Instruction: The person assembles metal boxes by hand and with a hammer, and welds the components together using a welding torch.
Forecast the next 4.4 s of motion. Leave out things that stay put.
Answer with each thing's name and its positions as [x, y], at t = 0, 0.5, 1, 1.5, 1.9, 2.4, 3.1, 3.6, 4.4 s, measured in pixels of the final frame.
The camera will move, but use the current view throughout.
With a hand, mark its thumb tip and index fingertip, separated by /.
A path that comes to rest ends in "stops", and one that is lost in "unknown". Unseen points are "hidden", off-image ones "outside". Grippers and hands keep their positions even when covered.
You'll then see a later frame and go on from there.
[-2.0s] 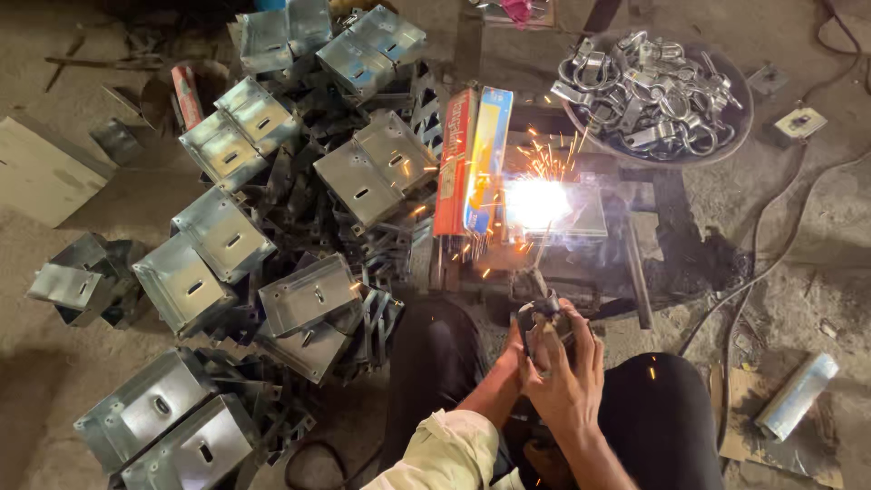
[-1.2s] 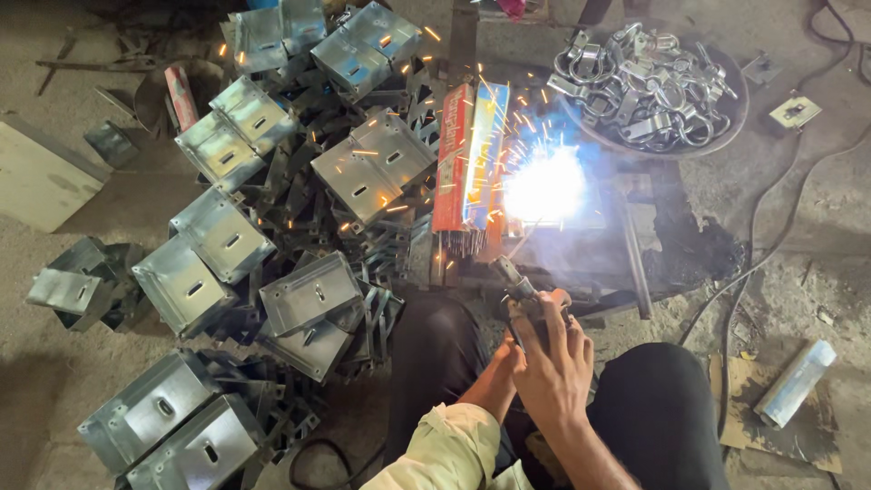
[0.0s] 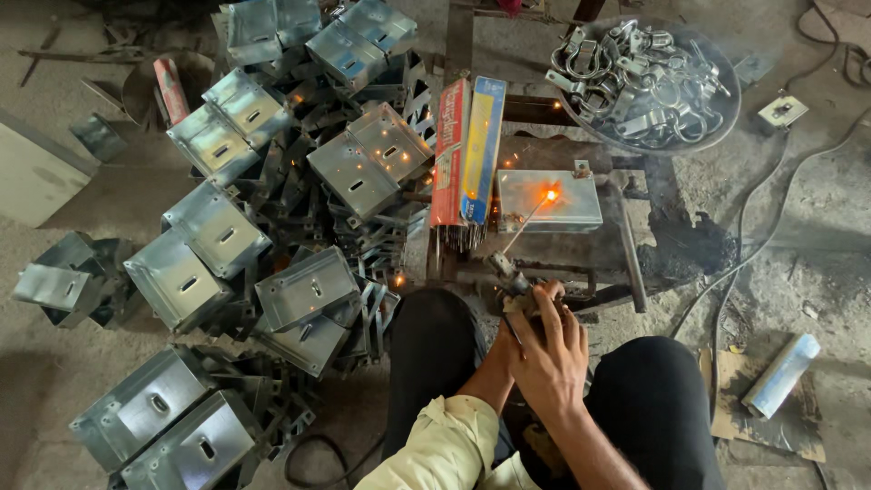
welding electrode holder: [517, 290] [521, 285] [587, 342] [715, 422] [697, 432] [715, 434] hidden hidden hidden
galvanized metal box: [548, 200] [548, 200] [548, 200] [548, 200] [557, 212] [823, 63] hidden hidden hidden
galvanized metal box: [308, 289] [308, 289] [308, 289] [308, 289] [308, 289] [308, 289] [300, 297] [370, 253] [562, 240]
left hand: [530, 288]/[532, 305] [532, 283]/[541, 292] [539, 304]/[534, 276] [494, 237]/[481, 161] [521, 247]/[471, 201] [703, 154]/[675, 156] [315, 321]/[309, 306] [332, 250]/[345, 256] [581, 261]/[567, 242]
right hand: [519, 338]/[512, 304] [516, 335]/[514, 299] [559, 332]/[602, 315] [753, 405]/[715, 396] [729, 415]/[686, 417] [728, 406]/[723, 419] [527, 350]/[522, 339] [552, 330]/[546, 322] [609, 174]/[618, 159]

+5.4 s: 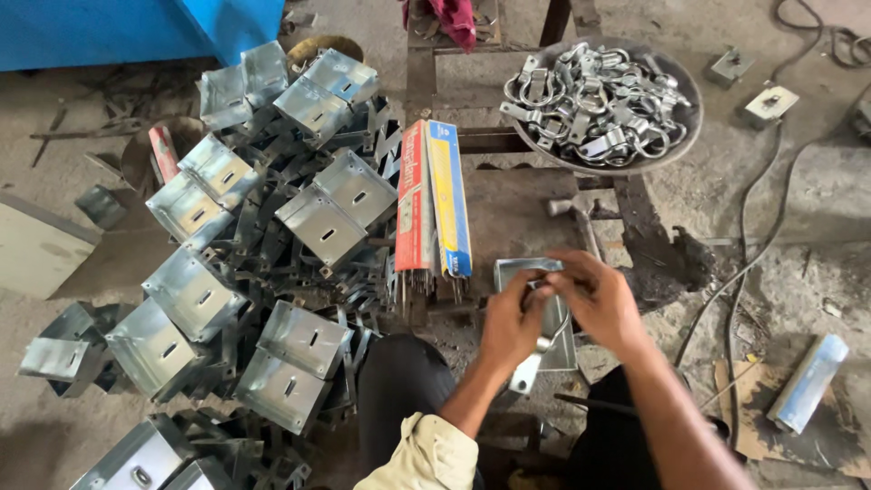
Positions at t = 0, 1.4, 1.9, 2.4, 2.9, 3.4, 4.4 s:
galvanized metal box: [535, 313] [552, 321] [546, 312] [542, 308] [540, 311] [541, 311] [537, 265]
metal ring latch: [539, 333] [549, 327] [549, 322] [545, 313] [546, 314] [544, 318] hidden
ball-peen hammer: [587, 238] [603, 265] [644, 346] [817, 489] [798, 459] [698, 322] [652, 362]
left hand: [544, 291]/[543, 274] [556, 377]/[556, 347] [554, 372]/[557, 340] [555, 368]/[553, 331] [560, 372]/[556, 334] [559, 375]/[552, 343] [548, 214]/[536, 255]
right hand: [551, 286]/[545, 262] [608, 307]/[620, 303] [626, 380]/[631, 346] [721, 439]/[730, 432] [707, 424]/[739, 392] [661, 387]/[698, 347] [632, 417]/[665, 374]

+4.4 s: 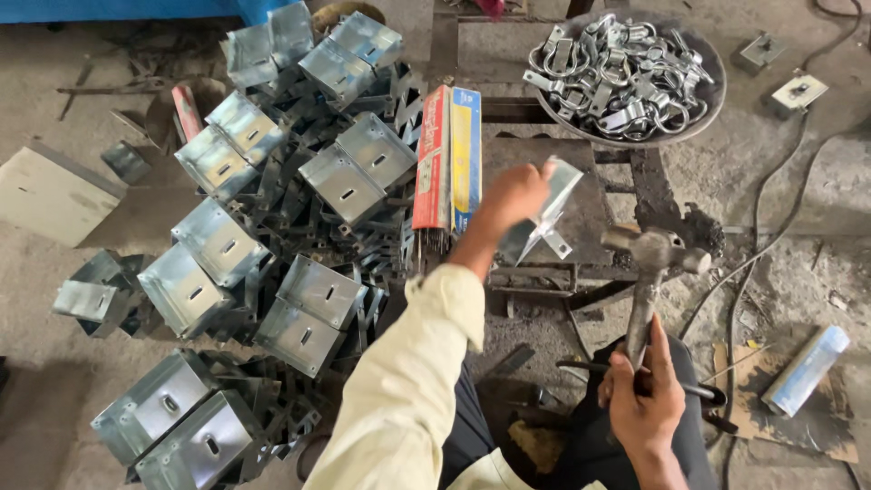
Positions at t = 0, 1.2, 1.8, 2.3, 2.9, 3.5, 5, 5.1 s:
galvanized metal box: [542, 211] [526, 193] [532, 197] [519, 200] [521, 209] [550, 232] [546, 233] [543, 234]
metal ring latch: hidden hidden [529, 182] [529, 182] [526, 194] [582, 232] [534, 216] [535, 219]
ball-peen hammer: [644, 306] [614, 283] [616, 228] [565, 190] [606, 237] hidden [598, 229] [598, 229]
left hand: [556, 167]/[541, 209] [524, 159]/[525, 192] [512, 209]/[511, 203] [482, 200]/[488, 184] [527, 203]/[529, 188] [532, 209]/[546, 209] [534, 219]/[530, 207] [530, 217]/[529, 212]
right hand: [620, 356]/[655, 317] [602, 329]/[624, 298] [617, 234]/[621, 216] [582, 230]/[589, 189] [603, 248]/[608, 228] [571, 257]/[596, 223] [605, 266]/[567, 249] [593, 267]/[565, 254]

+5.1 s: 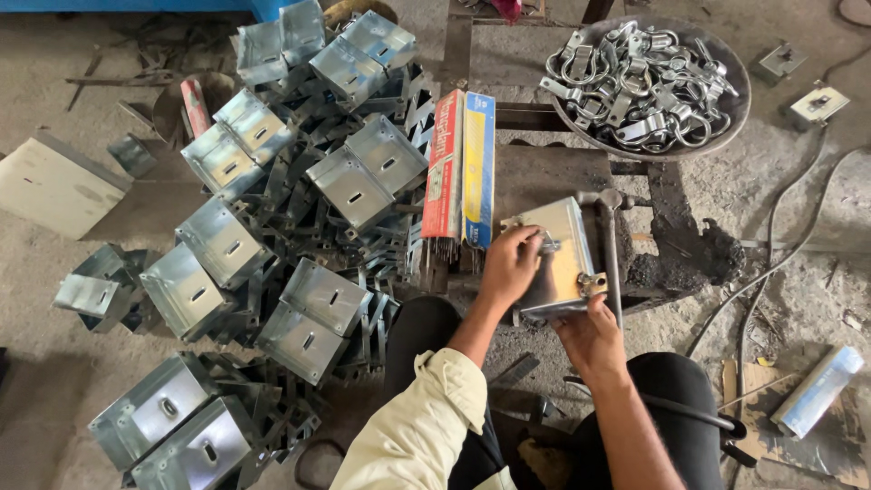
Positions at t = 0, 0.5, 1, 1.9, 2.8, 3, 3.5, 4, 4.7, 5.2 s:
galvanized metal box: [555, 256] [565, 252] [538, 244] [530, 259] [535, 288] [535, 303] [535, 294] [537, 293] [538, 296] [554, 234]
metal ring latch: [547, 244] [552, 240] [547, 256] [536, 282] [543, 274] [539, 283] [532, 285] [536, 281] [532, 284] hidden
ball-peen hammer: [611, 252] [611, 252] [611, 252] [611, 252] [611, 252] [611, 252] [611, 252] [619, 272] [612, 343] [667, 356]
left hand: [542, 239]/[542, 232] [528, 248]/[540, 233] [469, 233]/[468, 213] [546, 327]/[546, 273] [525, 238]/[531, 228] [536, 248]/[538, 241] [528, 264]/[534, 242] [525, 257]/[531, 245] [528, 251]/[529, 245] [552, 224]/[558, 216]
right hand: [607, 295]/[578, 277] [617, 286]/[587, 271] [528, 306]/[537, 280] [550, 326]/[545, 313] [543, 355]/[531, 337] [530, 349]/[549, 302] [526, 324]/[537, 282] [601, 312]/[602, 304] [602, 383]/[621, 349] [629, 390]/[653, 356]

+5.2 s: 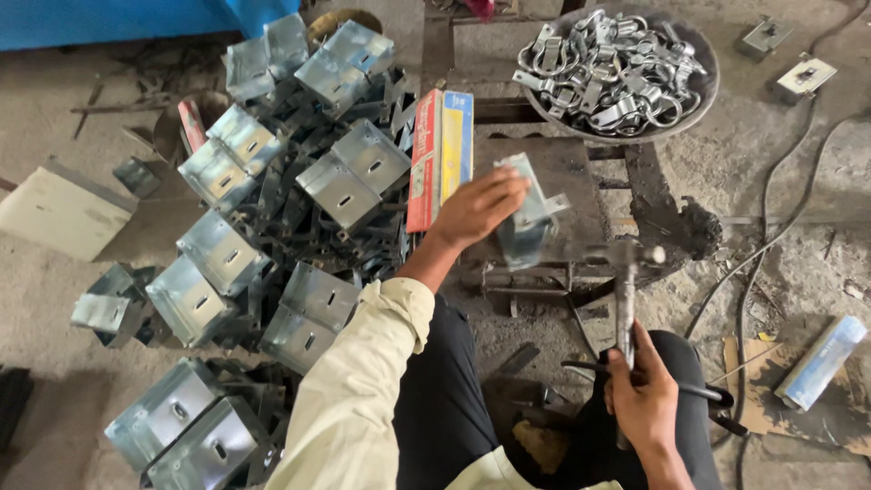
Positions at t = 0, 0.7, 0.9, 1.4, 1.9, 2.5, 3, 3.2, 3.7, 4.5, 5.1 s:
galvanized metal box: [524, 211] [512, 205] [503, 207] [513, 178] [527, 207] [548, 210] [526, 246] [529, 240] [523, 244] [525, 241] [546, 237]
metal ring latch: hidden hidden hidden hidden hidden [529, 229] [536, 261] [575, 258] [525, 267] [540, 245] [525, 228]
ball-peen hammer: [626, 310] [602, 221] [566, 234] [596, 249] [595, 235] [585, 245] stops
left hand: [522, 201]/[526, 193] [510, 197]/[511, 194] [505, 193]/[507, 192] [510, 167]/[505, 166] [536, 233]/[527, 234] [511, 205]/[494, 196] [486, 237]/[467, 233] [487, 232]/[468, 229] [488, 229]/[461, 225] [497, 238]/[467, 232] [529, 261]/[505, 226]
right hand: [612, 354]/[634, 319] [591, 279]/[606, 237] [582, 282]/[594, 239] [596, 267]/[601, 247] [608, 252]/[596, 252] [573, 264]/[557, 256] [569, 270]/[570, 264] [595, 245]/[588, 243] [523, 255]/[522, 238] [570, 232]/[559, 233] [581, 243]/[561, 233]

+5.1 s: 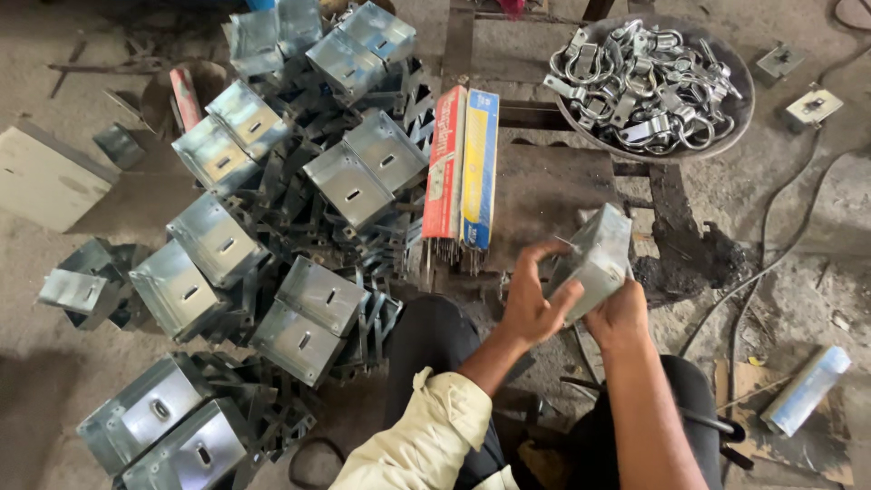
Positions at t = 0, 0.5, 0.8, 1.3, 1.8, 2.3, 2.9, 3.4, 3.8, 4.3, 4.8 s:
welding electrode holder: [731, 440] [731, 440] [731, 440] [741, 475] [845, 412] [710, 390] [655, 357] [648, 353] [650, 353] [635, 344] [632, 342]
galvanized metal box: [588, 263] [563, 237] [543, 213] [556, 212] [556, 220] [557, 221] [555, 223] [557, 225] [556, 225] [553, 217] [554, 215]
metal ring latch: [564, 248] [553, 231] [548, 207] [558, 205] [560, 213] [560, 214] [558, 217] [560, 219] [560, 219] hidden hidden
left hand: [577, 289]/[554, 248] [537, 221]/[541, 214] [535, 207]/[538, 200] [556, 204]/[556, 194] [553, 209]/[554, 203] [551, 212]/[554, 205] [548, 210]/[553, 205] [549, 211]/[554, 206] [548, 210]/[553, 206] [546, 210]/[551, 204] [537, 216]/[543, 205]
right hand: [617, 271]/[597, 257] [604, 269]/[590, 257] [797, 445]/[788, 432] [758, 462]/[736, 460] outside/[854, 397] [659, 392]/[729, 385] [611, 368]/[678, 346] [606, 365]/[667, 343] [607, 363]/[666, 341] [599, 360]/[659, 335] [608, 360]/[642, 348]

